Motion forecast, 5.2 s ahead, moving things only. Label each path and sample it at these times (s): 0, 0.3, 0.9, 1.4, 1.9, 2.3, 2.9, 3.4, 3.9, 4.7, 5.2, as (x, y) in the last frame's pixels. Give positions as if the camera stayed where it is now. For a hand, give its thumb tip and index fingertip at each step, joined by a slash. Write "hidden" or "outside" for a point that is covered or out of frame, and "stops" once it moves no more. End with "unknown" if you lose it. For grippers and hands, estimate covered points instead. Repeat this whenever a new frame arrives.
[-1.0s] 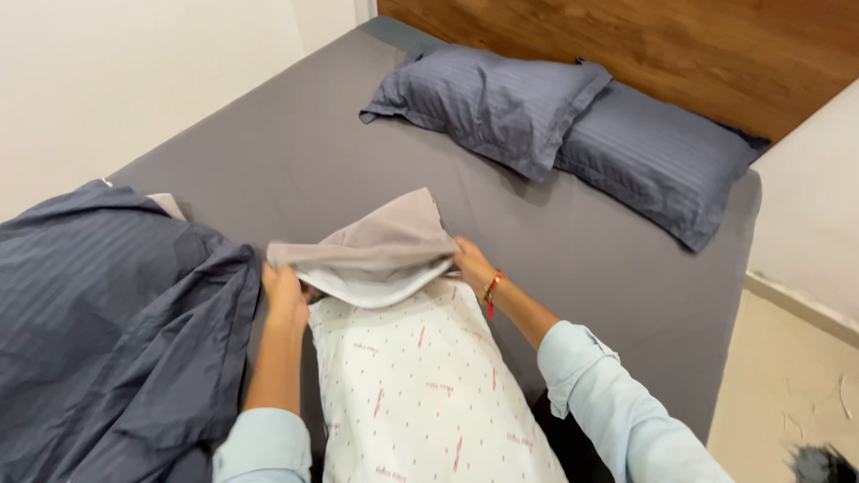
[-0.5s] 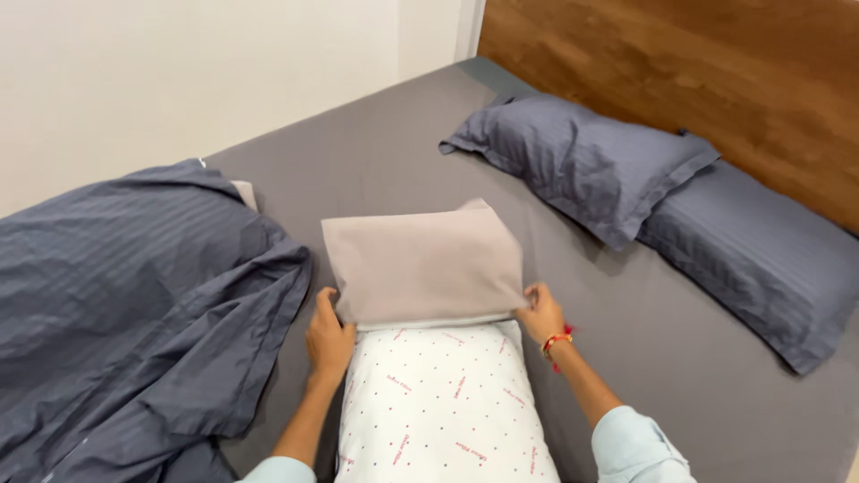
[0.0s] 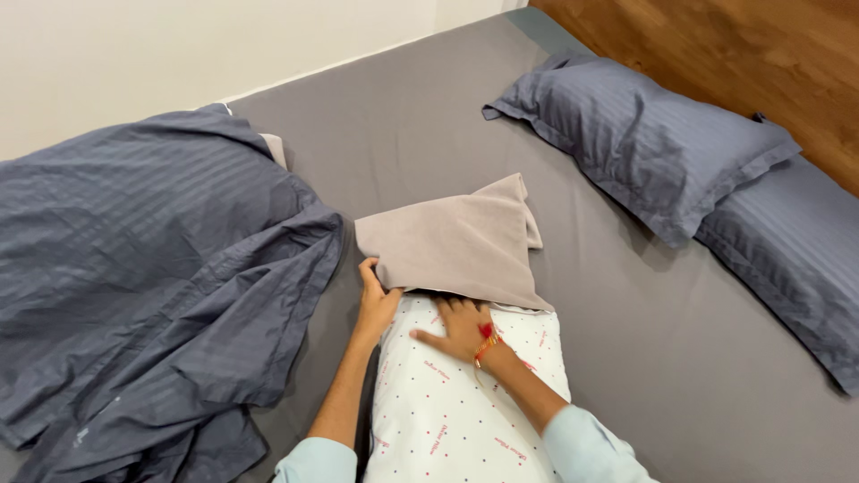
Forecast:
beige pillowcase: (456, 247) (454, 254) (453, 258) (454, 264) (457, 266) (458, 264) (457, 271) (458, 270) (464, 274) (466, 273) (457, 277)
white dotted pillow: (466, 400) (464, 424) (470, 466) (471, 478) (467, 478) (483, 477) outside (497, 464) (503, 472) (495, 467) (477, 460)
left hand: (402, 287)/(379, 266) (398, 300)/(390, 264) (392, 319)/(377, 317) (392, 343)/(393, 315) (420, 343)/(424, 323) (421, 347)/(424, 330) (486, 365)/(475, 331) (540, 390)/(517, 346) (518, 352)/(515, 338) (472, 330)/(476, 325) (383, 334)/(369, 319)
right hand: (413, 336)/(434, 299) (397, 380)/(425, 331) (441, 358)/(470, 327) (450, 356)/(473, 332) (443, 346)/(468, 312) (522, 316)/(519, 294) (547, 336)/(548, 332) (541, 329)/(533, 326) (546, 333)/(553, 331) (537, 359)/(547, 351) (536, 359)/(543, 351)

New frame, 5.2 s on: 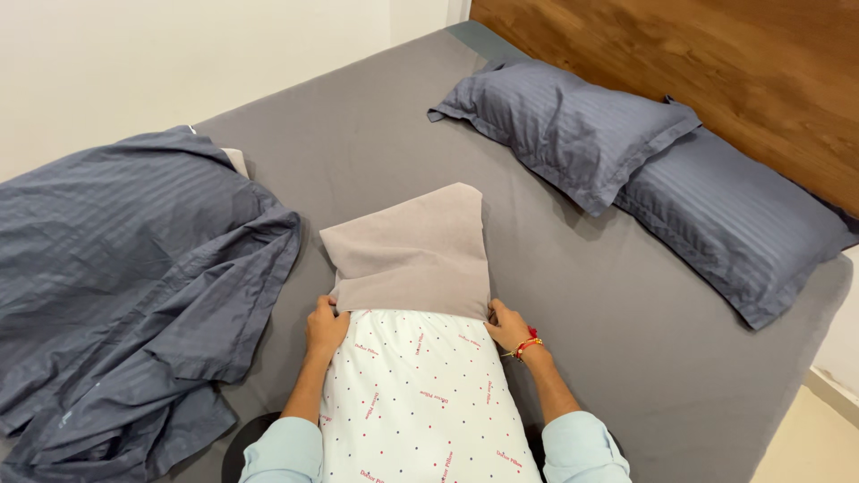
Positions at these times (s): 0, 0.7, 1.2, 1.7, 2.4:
left hand: (345, 311)/(333, 300) (350, 305)/(345, 292) (350, 316)/(348, 299) (359, 322)/(354, 310) (357, 327)/(354, 313)
right hand: (485, 324)/(492, 317) (332, 411)/(329, 383) (349, 368)/(366, 348) (356, 350)/(368, 328) (404, 335)/(409, 314)

